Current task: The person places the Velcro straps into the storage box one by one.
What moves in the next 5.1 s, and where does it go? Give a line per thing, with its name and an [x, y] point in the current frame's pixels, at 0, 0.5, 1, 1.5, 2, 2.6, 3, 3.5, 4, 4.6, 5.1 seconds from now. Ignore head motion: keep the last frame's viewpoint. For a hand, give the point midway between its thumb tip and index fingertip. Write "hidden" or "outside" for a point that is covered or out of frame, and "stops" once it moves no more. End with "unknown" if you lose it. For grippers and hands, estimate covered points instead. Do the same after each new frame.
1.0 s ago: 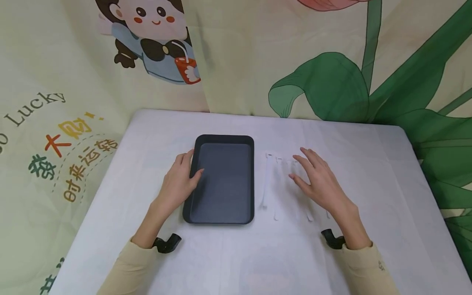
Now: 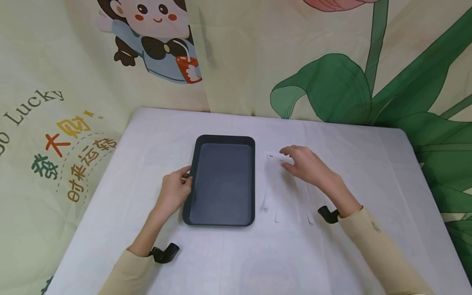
white Velcro strap: [267, 182] [267, 182] [267, 182] [268, 183] [269, 183] [262, 189] [240, 184] [220, 180] [208, 177] [199, 181] [198, 180]
right hand: [269, 159] [259, 153] [257, 156] [254, 156] [255, 155] [250, 152] [231, 147] [209, 145] [196, 145] [188, 149] [188, 152]

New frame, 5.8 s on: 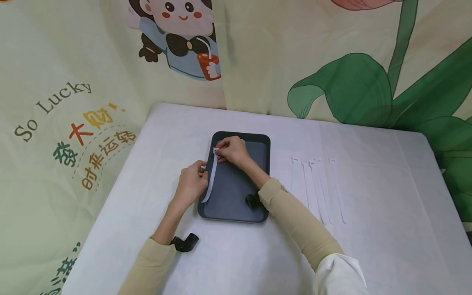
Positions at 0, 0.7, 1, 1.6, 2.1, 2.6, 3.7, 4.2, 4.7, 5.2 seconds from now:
white Velcro strap: [294, 183] [294, 183] [294, 183] [294, 183] [294, 183] [294, 183] [294, 183] [296, 192] stops
right hand: [204, 150] [210, 149] [217, 149] [232, 149] [256, 153] [276, 155] [279, 158] [277, 157] [273, 158] [269, 156]

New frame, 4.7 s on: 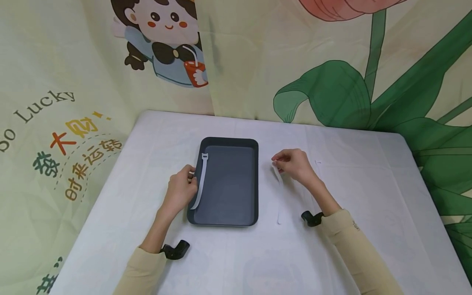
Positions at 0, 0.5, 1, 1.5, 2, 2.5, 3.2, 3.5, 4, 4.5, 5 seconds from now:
white Velcro strap: [280, 193] [276, 190] [269, 193] [253, 189] [234, 185] [220, 180] [213, 180] [212, 181] [211, 183] stops
right hand: [261, 161] [256, 159] [251, 158] [241, 152] [223, 149] [211, 148] [205, 149] [203, 150] [201, 153] stops

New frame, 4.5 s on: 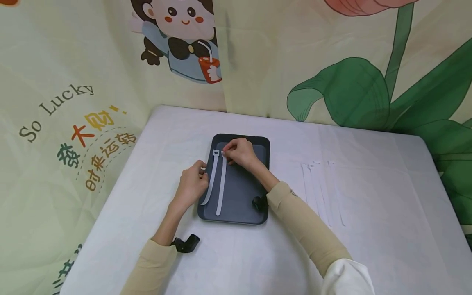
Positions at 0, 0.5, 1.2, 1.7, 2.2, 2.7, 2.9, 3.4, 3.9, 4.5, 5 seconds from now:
right hand: [211, 152] [212, 152] [214, 151] [216, 151] [216, 158] [223, 160] [228, 160] [243, 162] [267, 163] [295, 162] [299, 160]

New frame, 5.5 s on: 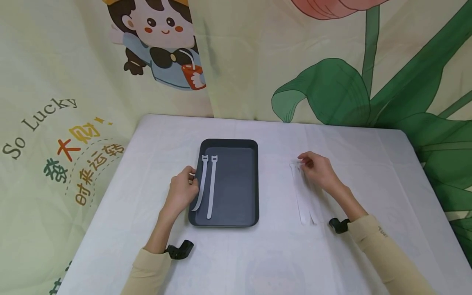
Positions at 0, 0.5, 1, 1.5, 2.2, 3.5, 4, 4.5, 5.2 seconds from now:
white Velcro strap: [306, 194] [306, 194] [307, 192] [306, 189] [288, 186] [242, 182] [232, 183] [225, 183] [222, 182]
right hand: [288, 162] [287, 164] [287, 163] [288, 156] [272, 151] [231, 149] [222, 150] [214, 150] [212, 151]

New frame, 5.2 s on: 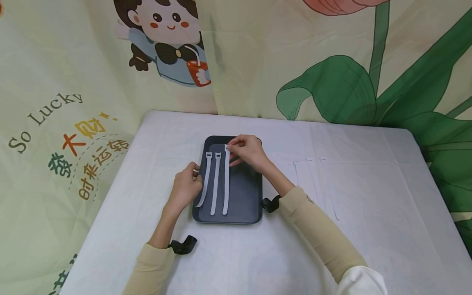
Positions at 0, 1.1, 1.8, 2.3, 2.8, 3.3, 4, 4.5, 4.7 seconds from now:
right hand: [216, 148] [212, 156] [212, 157] [212, 157] [216, 154] [221, 155] [242, 150] [264, 154] [270, 156]

